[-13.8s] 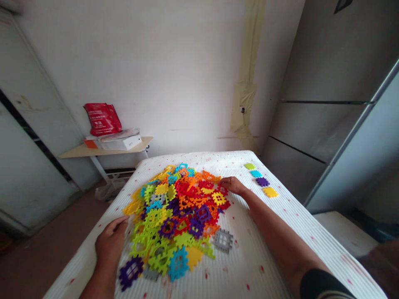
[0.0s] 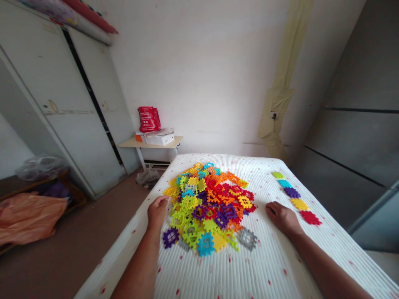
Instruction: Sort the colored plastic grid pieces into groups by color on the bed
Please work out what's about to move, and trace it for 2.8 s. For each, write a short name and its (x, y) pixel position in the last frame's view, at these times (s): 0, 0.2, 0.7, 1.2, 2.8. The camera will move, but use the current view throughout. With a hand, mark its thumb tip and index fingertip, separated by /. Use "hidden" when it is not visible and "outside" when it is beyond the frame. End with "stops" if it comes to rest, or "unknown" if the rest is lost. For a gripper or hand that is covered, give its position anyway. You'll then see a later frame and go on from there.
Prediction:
left hand: (167, 198)/(168, 197) (167, 198)/(168, 197) (168, 198)/(168, 197) (169, 195)/(168, 195) (182, 180)/(181, 178)
right hand: (269, 209)/(266, 211) (268, 208)/(266, 210) (270, 208)/(267, 210) (269, 207)/(266, 208) (260, 188)/(255, 181)

